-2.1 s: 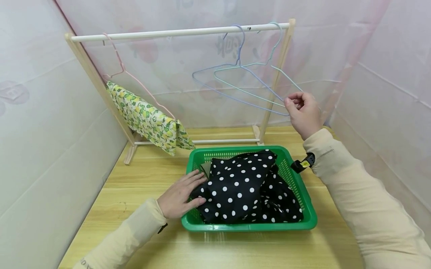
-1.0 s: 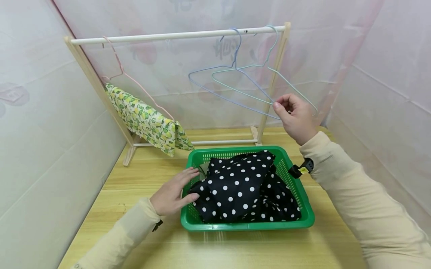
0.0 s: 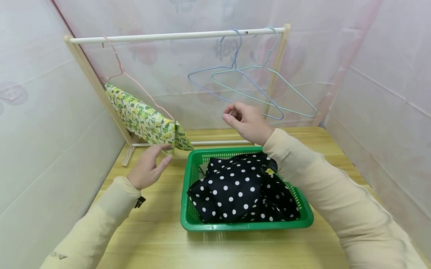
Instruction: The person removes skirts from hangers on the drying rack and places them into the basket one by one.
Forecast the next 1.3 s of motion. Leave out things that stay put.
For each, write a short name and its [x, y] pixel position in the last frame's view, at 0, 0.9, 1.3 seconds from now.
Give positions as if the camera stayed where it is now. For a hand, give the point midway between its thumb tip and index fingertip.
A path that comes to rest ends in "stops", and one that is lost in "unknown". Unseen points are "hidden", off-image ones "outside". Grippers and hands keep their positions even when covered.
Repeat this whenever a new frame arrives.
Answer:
left hand: [172, 151] [135, 95] [121, 75]
right hand: [226, 115] [193, 119] [183, 117]

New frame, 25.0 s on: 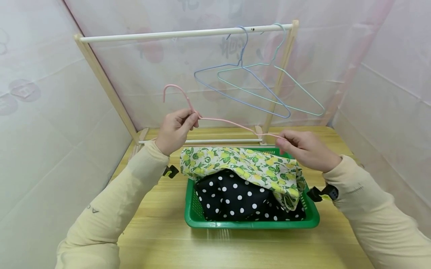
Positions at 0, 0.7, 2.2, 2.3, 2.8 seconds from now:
pink hanger: [215, 132] [216, 134] [219, 108] [220, 106] hidden
left hand: [201, 116] [202, 116] [197, 151] [198, 152] unknown
right hand: [284, 147] [286, 150] [292, 131] [291, 129] unknown

